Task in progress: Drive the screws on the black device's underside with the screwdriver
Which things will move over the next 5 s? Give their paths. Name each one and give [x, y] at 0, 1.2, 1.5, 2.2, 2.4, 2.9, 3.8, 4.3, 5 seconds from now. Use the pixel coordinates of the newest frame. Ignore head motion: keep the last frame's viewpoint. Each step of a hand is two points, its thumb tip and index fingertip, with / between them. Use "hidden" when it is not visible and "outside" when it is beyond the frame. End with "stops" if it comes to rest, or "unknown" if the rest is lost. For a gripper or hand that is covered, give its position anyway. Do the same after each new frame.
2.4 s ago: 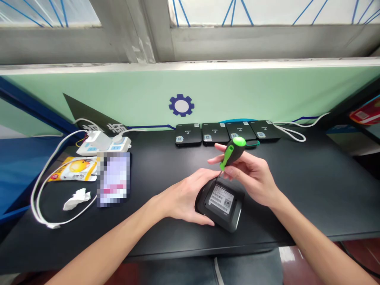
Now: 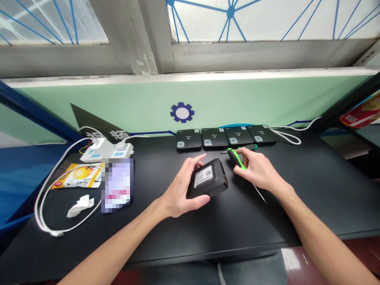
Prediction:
black square device: [207, 179] [202, 170] [208, 193] [206, 170] [207, 171] [217, 189] [209, 173] [208, 172] [207, 170]
left hand: [210, 199]/[207, 156] [189, 156]/[208, 159] [201, 165]/[215, 180] [198, 161]/[206, 163] [200, 162]/[208, 163] [216, 192]/[215, 177] [206, 171]/[208, 163] [194, 156]/[205, 151] [192, 155]/[202, 152]
right hand: [233, 166]/[234, 158] [219, 171]/[213, 155] [217, 173]/[208, 171] [220, 173]/[218, 163] [218, 175]/[217, 167] [222, 164]/[220, 160] [217, 163]/[211, 167] [215, 165]/[208, 164] [214, 172]/[207, 163]

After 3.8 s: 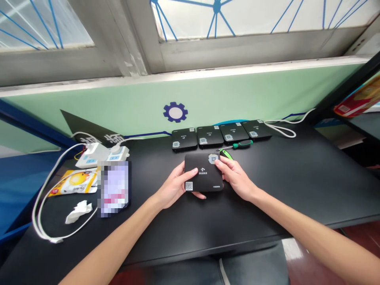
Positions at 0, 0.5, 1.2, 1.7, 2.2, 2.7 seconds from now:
left hand: [201, 170]/[203, 162] [188, 156]/[199, 151] [185, 155]/[196, 151] [182, 153]/[198, 151] stops
right hand: [211, 162]/[207, 165] [209, 163]/[204, 163] [208, 171]/[202, 161] stops

